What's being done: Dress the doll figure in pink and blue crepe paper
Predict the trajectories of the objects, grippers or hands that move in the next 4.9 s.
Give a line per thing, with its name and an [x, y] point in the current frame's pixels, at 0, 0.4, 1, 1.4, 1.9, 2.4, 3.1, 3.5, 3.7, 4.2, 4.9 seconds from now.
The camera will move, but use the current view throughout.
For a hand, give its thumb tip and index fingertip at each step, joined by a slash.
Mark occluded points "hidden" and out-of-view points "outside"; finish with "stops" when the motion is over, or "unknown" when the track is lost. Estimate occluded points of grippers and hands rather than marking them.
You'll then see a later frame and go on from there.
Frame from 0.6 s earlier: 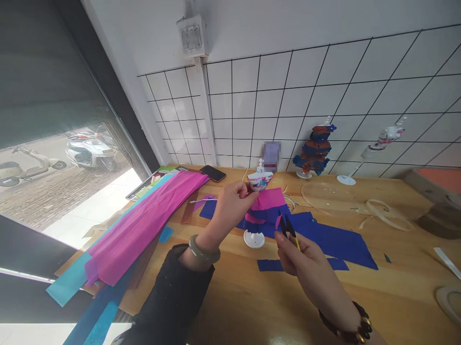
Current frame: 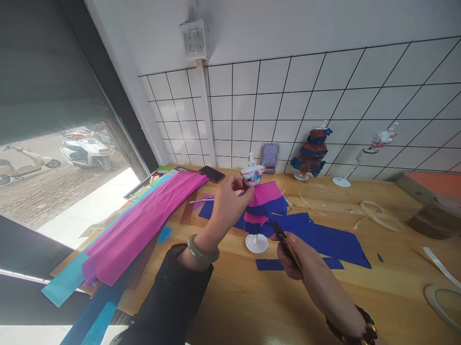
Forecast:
doll figure in pink and blue paper dress: [255, 203] [256, 207] [260, 208] [261, 205] [262, 204] [262, 204] [263, 202] [263, 201] [262, 201] [256, 200] [269, 220]
black and yellow thread snips: [282, 238] [277, 230] [275, 223] [275, 219] [276, 216] [275, 217] [277, 215] [277, 214] [277, 215] [283, 228] [322, 227]
left hand: [251, 189]/[240, 191] [252, 190]/[241, 190] [256, 192]/[245, 192] [256, 190]/[244, 191] [255, 189]/[244, 190] [257, 190]/[244, 190] [257, 190]/[245, 190] [257, 190]/[246, 190] [257, 190]/[246, 189] [255, 187]/[246, 182] [274, 208]/[265, 202]
right hand: [285, 231]/[281, 251] [281, 234]/[275, 238] [281, 226]/[273, 231] [281, 225]/[273, 225] [281, 223]/[272, 223] [279, 221]/[272, 221] [284, 217]/[277, 227] [284, 218]/[278, 229] [283, 220]/[276, 228] [289, 231]/[283, 242] [294, 233]/[301, 242]

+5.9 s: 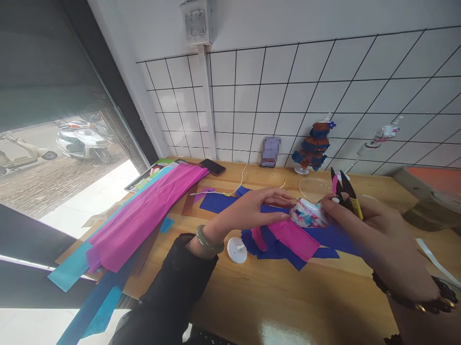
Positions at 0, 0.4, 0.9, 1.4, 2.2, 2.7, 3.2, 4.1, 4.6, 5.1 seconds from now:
doll figure in pink and blue paper dress: [282, 230] [282, 205] [282, 183] [287, 176] [290, 214] [265, 229] [249, 207] [256, 195] stops
black and yellow thread snips: [346, 195] [345, 200] [344, 206] [328, 216] [378, 198] [290, 172] [311, 168] [302, 177] [275, 198] [273, 201]
left hand: [289, 218]/[294, 200] [287, 194]/[282, 195] [306, 217]/[306, 210] [294, 204]/[295, 201] [218, 212]/[216, 205] [261, 216]/[260, 195] [252, 193]/[254, 181] [257, 184]/[254, 175] [253, 182]/[247, 174] [251, 181]/[244, 175]

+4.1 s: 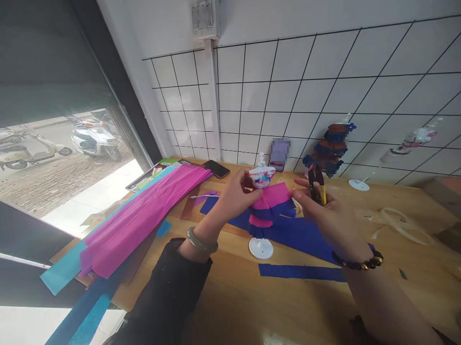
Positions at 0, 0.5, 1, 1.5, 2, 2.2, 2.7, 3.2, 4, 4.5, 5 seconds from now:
doll figure in pink and blue paper dress: [261, 204] [258, 202] [258, 202] [258, 202] [259, 202] [258, 194] [262, 191] [267, 192] [270, 193] stops
black and yellow thread snips: [318, 186] [284, 209] [281, 213] [281, 212] [282, 210] [281, 208] [280, 200] [279, 199] [282, 199] stops
left hand: [263, 192]/[260, 180] [259, 189]/[252, 180] [256, 188]/[249, 180] [258, 187]/[248, 180] [258, 186]/[248, 178] [257, 182]/[246, 174] [257, 179]/[246, 168] [262, 180]/[250, 170] [264, 183]/[250, 167] [269, 186]/[256, 170] [269, 186]/[257, 170]
right hand: [293, 191]/[294, 189] [285, 198]/[281, 225] [280, 202]/[279, 226] [280, 200]/[278, 224] [281, 201]/[281, 224] [282, 198]/[280, 222] [284, 201]/[289, 222] [285, 204]/[288, 222] [288, 204]/[296, 226] [292, 203]/[300, 228] [291, 203]/[300, 228]

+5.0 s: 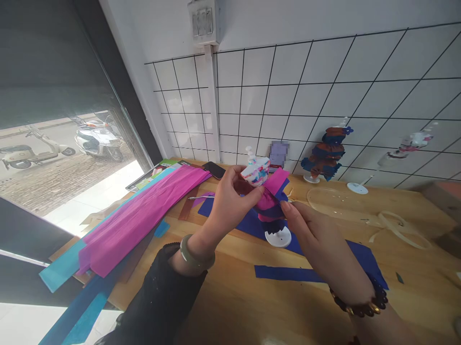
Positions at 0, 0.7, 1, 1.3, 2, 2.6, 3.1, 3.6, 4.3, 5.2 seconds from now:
doll figure in pink and blue paper dress: [266, 197] [267, 199] [267, 197] [268, 197] [268, 195] [267, 189] [268, 191] [264, 188] [261, 214] [260, 220]
black and yellow thread snips: [278, 201] [276, 201] [276, 201] [277, 201] [278, 201] [281, 202] [282, 202] [280, 202] [316, 198] hidden
left hand: [264, 187]/[253, 171] [264, 187]/[253, 172] [263, 188]/[252, 172] [264, 187]/[251, 172] [264, 190]/[254, 175] [263, 194]/[258, 178] [264, 195]/[258, 179] [261, 193]/[256, 176] [265, 201]/[267, 184] [272, 207]/[270, 192]
right hand: [283, 204]/[293, 229] [283, 205]/[295, 231] [283, 205]/[293, 229] [283, 205]/[295, 231] [285, 204]/[299, 231] [287, 203]/[295, 232] [287, 204]/[297, 232] [285, 205]/[288, 230] [288, 201]/[298, 200] unknown

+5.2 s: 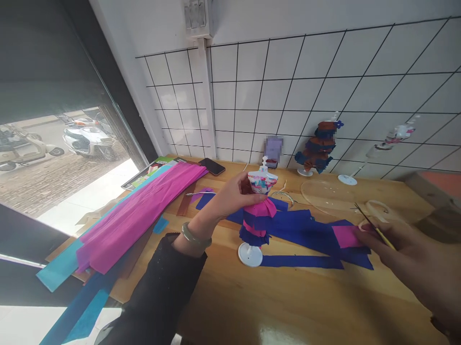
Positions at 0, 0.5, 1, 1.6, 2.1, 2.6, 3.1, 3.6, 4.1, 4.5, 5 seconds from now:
doll figure in pink and blue paper dress: [257, 211] [258, 211] [257, 211] [255, 205] [259, 207] [259, 210] [263, 219] [253, 206] [257, 211] stops
black and yellow thread snips: hidden hidden [344, 225] [343, 216] hidden hidden hidden [376, 284] stops
left hand: [268, 198]/[266, 184] [268, 197]/[263, 179] [266, 193]/[262, 176] [259, 184]/[253, 173] [266, 191]/[257, 170] [265, 185]/[257, 165] [275, 195]/[263, 167] [255, 177]/[248, 166] [260, 180]/[253, 175] stops

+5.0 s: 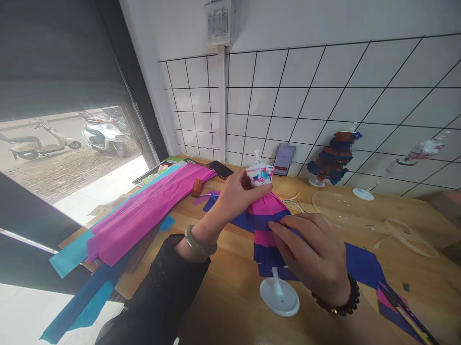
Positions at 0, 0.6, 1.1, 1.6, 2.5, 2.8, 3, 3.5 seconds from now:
doll figure in pink and blue paper dress: [268, 218] [263, 212] [270, 215] [272, 215] [294, 249] [303, 260] [297, 255] [299, 251]
left hand: [272, 185]/[265, 178] [264, 177]/[257, 171] [275, 186]/[267, 178] [275, 185]/[267, 176] [318, 252]/[308, 188] [318, 238]/[310, 188] [318, 240]/[313, 194] [317, 245]/[301, 188]
right hand: [280, 231]/[269, 229] [283, 225]/[281, 221] [285, 235]/[275, 231] [283, 241]/[273, 237] [317, 212]/[309, 210] [335, 197]/[327, 199] [327, 199]/[318, 199] [326, 198]/[316, 201]

